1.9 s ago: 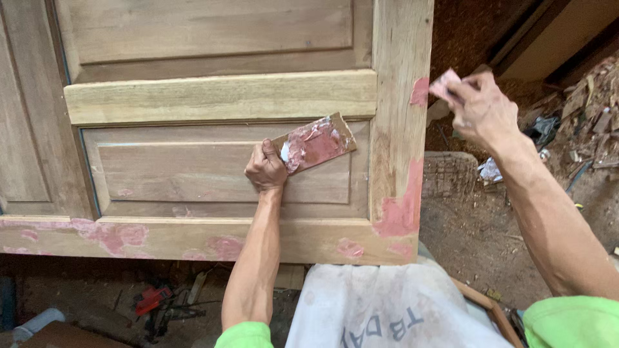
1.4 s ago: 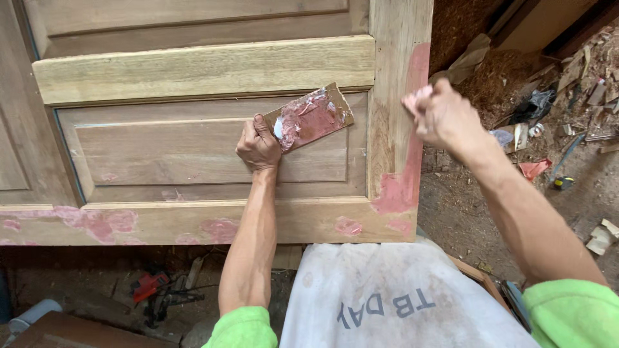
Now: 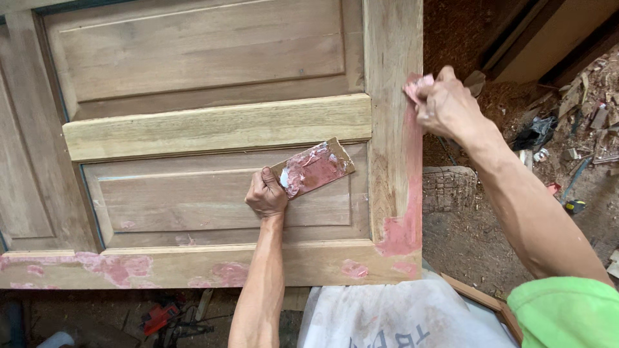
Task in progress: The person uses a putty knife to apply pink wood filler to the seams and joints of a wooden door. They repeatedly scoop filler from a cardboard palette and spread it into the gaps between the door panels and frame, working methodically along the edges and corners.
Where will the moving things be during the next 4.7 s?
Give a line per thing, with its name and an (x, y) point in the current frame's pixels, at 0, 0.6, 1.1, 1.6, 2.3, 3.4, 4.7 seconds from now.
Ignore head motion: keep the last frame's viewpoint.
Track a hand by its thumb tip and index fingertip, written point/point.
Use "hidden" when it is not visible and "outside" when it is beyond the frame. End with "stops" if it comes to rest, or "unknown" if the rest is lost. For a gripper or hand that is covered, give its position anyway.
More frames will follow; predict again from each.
cardboard palette with pink filler: (312, 168) (314, 168) (312, 168) (312, 167) (328, 92) (336, 92) (337, 92)
putty knife: (422, 91) (434, 76) (451, 43) (423, 61) (446, 0) (427, 11) outside
left hand: (265, 167)/(269, 175) (266, 168)/(269, 174) (266, 167)/(269, 174) (266, 167)/(270, 177) (284, 107)/(288, 114) (292, 105)/(294, 113) (291, 103)/(292, 106)
right hand: (426, 102)/(420, 98) (440, 94)/(430, 80) (460, 58)/(451, 46) (433, 75)/(416, 74) (446, 19)/outside (435, 18)/(429, 25) outside

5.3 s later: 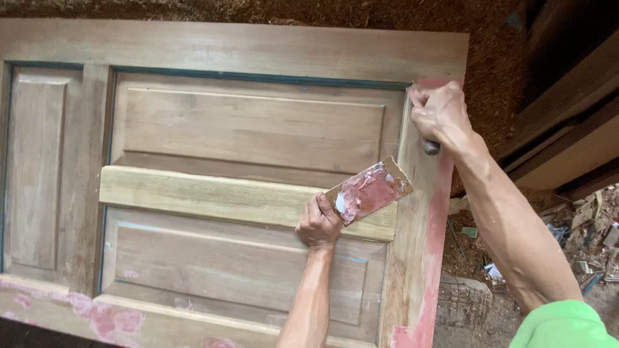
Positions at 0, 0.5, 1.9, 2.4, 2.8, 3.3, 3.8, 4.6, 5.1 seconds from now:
putty knife: (420, 100) (430, 77) (444, 89) (426, 79) (460, 88) (464, 100) (479, 88) (457, 171) (374, 213)
right hand: (423, 117)/(422, 112) (449, 96)/(425, 85) (447, 88)/(449, 95) (432, 89)/(421, 82) (487, 111)/(458, 95) (469, 119)/(460, 98) (480, 109)/(478, 96) (464, 176)/(453, 180) (390, 229)/(374, 217)

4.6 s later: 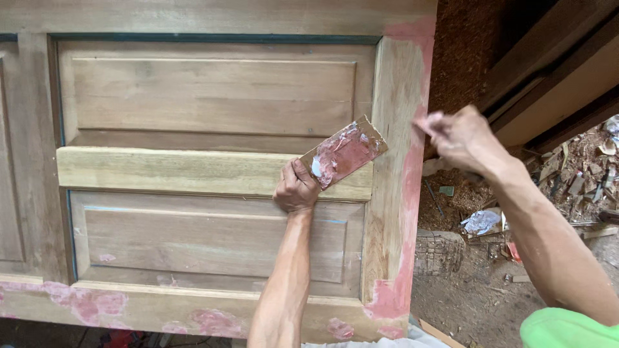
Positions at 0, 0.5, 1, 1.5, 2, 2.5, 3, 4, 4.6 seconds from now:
cardboard palette with pink filler: (343, 152) (344, 149) (339, 152) (344, 156) (344, 154) (345, 153) (344, 154) (343, 152) (268, 172)
putty knife: (431, 127) (351, 174) (360, 145) (411, 100) (441, 62) (432, 42) (426, 129) (425, 148) (384, 182)
left hand: (297, 160)/(295, 160) (296, 155)/(294, 155) (298, 154)/(294, 153) (298, 157)/(296, 156) (297, 157)/(293, 156) (298, 158)/(294, 156) (297, 158)/(293, 157) (296, 158)/(295, 157) (227, 196)/(229, 193)
right hand: (438, 131)/(428, 137) (368, 188)/(352, 178) (380, 163)/(363, 145) (413, 112)/(410, 104) (443, 79)/(436, 65) (435, 44)/(440, 44) (434, 139)/(428, 141) (429, 159)/(423, 148) (395, 195)/(386, 182)

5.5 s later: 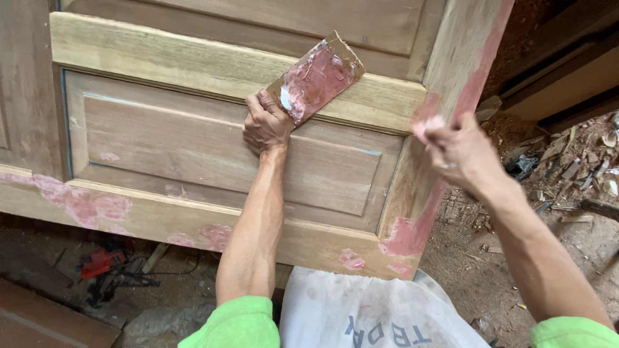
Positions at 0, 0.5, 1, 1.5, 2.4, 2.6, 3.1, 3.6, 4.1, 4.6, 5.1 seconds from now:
cardboard palette with pink filler: (315, 78) (316, 75) (317, 74) (316, 76) (316, 74) (317, 77) (316, 77) (319, 75) (318, 74) (331, 134) (340, 182)
putty knife: (431, 132) (450, 114) (432, 107) (437, 100) (429, 139) (435, 129) (444, 127) (423, 139) (422, 131) (361, 201) (350, 221)
left hand: (264, 87)/(262, 94) (265, 85)/(262, 92) (264, 85)/(262, 93) (264, 86)/(261, 94) (264, 86)/(261, 94) (264, 86)/(261, 96) (265, 86)/(263, 96) (266, 87)/(264, 94) (266, 87)/(265, 94) (268, 146)/(278, 147) (274, 186)/(290, 188)
right hand: (437, 150)/(430, 138) (451, 127)/(451, 116) (442, 124)/(432, 106) (431, 103)/(431, 101) (434, 154)/(429, 147) (451, 149)/(438, 132) (446, 141)/(448, 131) (423, 148)/(421, 138) (413, 129)/(418, 139) (355, 220)/(367, 202) (346, 232)/(349, 228)

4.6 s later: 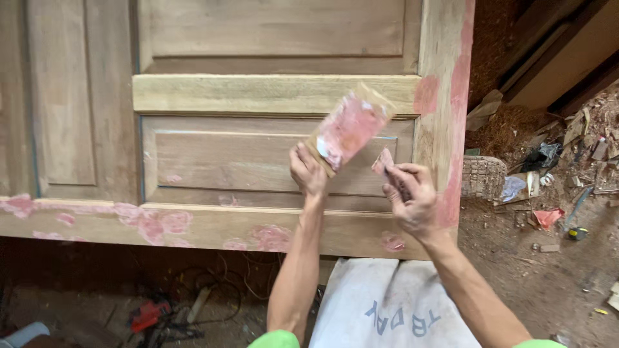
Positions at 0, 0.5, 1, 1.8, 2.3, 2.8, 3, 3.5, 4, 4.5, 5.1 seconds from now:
cardboard palette with pink filler: (350, 127) (365, 161) (363, 145) (344, 130) (336, 120) stops
putty knife: (386, 167) (380, 187) (400, 197) (415, 155) (437, 70) (442, 82) (445, 70) (449, 91) (444, 89) (453, 132) (465, 101)
left hand: (300, 144)/(308, 148) (310, 175)/(323, 177) (306, 155)/(312, 159) (299, 145)/(301, 145) (296, 139)/(296, 140) stops
right hand: (384, 184)/(390, 167) (379, 201)/(380, 191) (412, 207)/(409, 199) (428, 164)/(423, 159) (451, 73)/(446, 70) (459, 86)/(453, 77) (464, 67)/(439, 60) (456, 90)/(424, 72) (449, 96)/(429, 72) (451, 137)/(419, 116) (453, 126)/(423, 115)

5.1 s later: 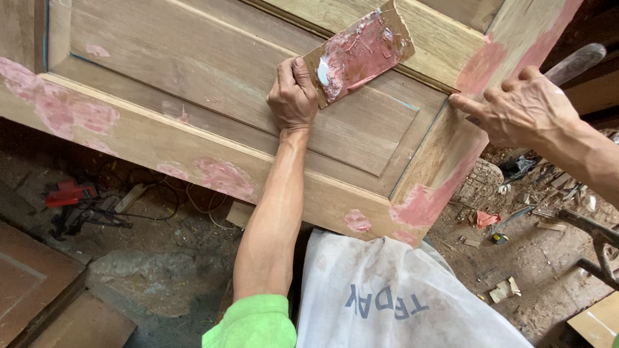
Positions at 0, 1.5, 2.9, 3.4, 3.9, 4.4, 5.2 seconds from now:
cardboard palette with pink filler: (360, 52) (337, 131) (335, 21) (337, 26) (337, 23) (341, 26) (341, 28)
putty knife: (517, 99) (332, 199) (430, 120) (428, 106) (428, 99) (343, 76) (399, 106)
left hand: (298, 59)/(296, 59) (266, 120)/(272, 123) outside outside outside outside outside
right hand: (486, 122)/(459, 94) (339, 210)/(339, 199) (418, 122)/(425, 110) (414, 108)/(427, 101) (414, 96)/(431, 93) (340, 99)/(347, 87) (386, 107)/(383, 106)

